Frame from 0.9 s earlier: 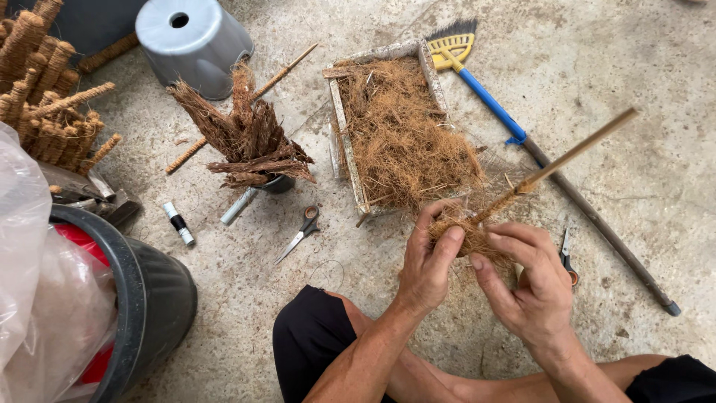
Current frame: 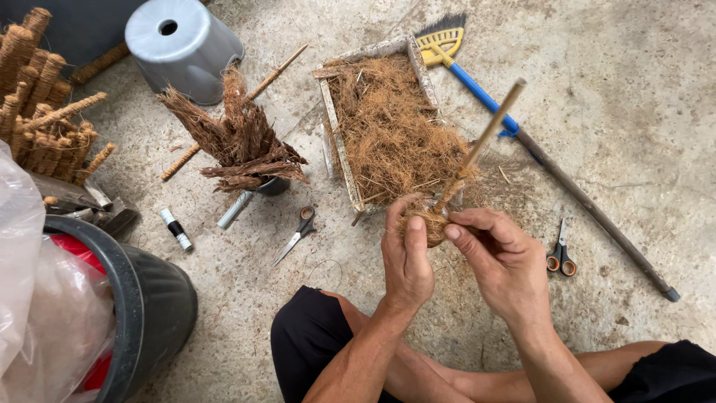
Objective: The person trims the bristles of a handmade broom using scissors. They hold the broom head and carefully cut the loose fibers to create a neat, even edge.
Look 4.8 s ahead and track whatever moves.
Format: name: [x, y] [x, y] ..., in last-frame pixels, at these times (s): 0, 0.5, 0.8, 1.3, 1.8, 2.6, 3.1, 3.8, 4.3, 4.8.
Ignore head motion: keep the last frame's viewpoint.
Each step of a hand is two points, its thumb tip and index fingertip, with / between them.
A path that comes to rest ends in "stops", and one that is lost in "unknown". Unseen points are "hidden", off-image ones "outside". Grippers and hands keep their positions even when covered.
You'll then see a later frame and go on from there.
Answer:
wooden stick with coconut fiber head: [459, 181] [465, 174] [477, 173] [487, 176] [496, 179] [506, 171] [499, 174] [485, 183] [480, 179] [477, 175]
left hand: [415, 220]/[421, 196] [411, 216]/[426, 196] [417, 214]/[431, 189] [423, 210]/[437, 187] [420, 209]/[425, 189] [452, 241]/[436, 201] [442, 228]/[448, 207] [436, 224]/[443, 214] [432, 224]/[436, 208] [435, 215]/[417, 185]
right hand: [453, 235]/[453, 220] [452, 242]/[449, 222] [450, 240]/[455, 225] [458, 243]/[458, 229] [458, 239]/[464, 234] [470, 231]/[472, 226] [461, 246]/[461, 230] [463, 260]/[462, 240] [464, 247]/[474, 233] [467, 225]/[466, 211]

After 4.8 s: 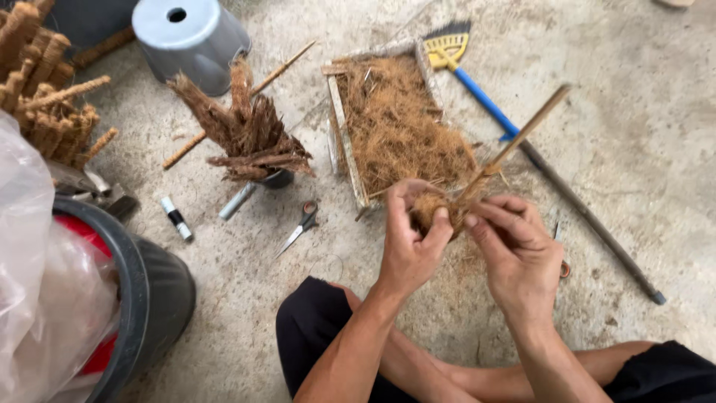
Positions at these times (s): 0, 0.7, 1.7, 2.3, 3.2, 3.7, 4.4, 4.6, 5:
wooden stick with coconut fiber head: [489, 170] [491, 174] [494, 168] [495, 171] [487, 172] [515, 191] [495, 188] [478, 177] [440, 160]
left hand: [445, 208]/[429, 177] [446, 213]/[418, 178] [451, 217]/[435, 203] [452, 218]/[450, 192] [451, 217]/[444, 201] [461, 231]/[458, 207] [462, 231]/[457, 200] [450, 225]/[449, 198] [430, 206]/[429, 191]
right hand: [475, 219]/[475, 205] [459, 227]/[482, 199] [463, 221]/[484, 194] [464, 222]/[476, 201] [465, 219]/[463, 209] [473, 233]/[463, 208] [504, 224]/[475, 200] [514, 215]/[495, 184] [536, 249]/[534, 243]

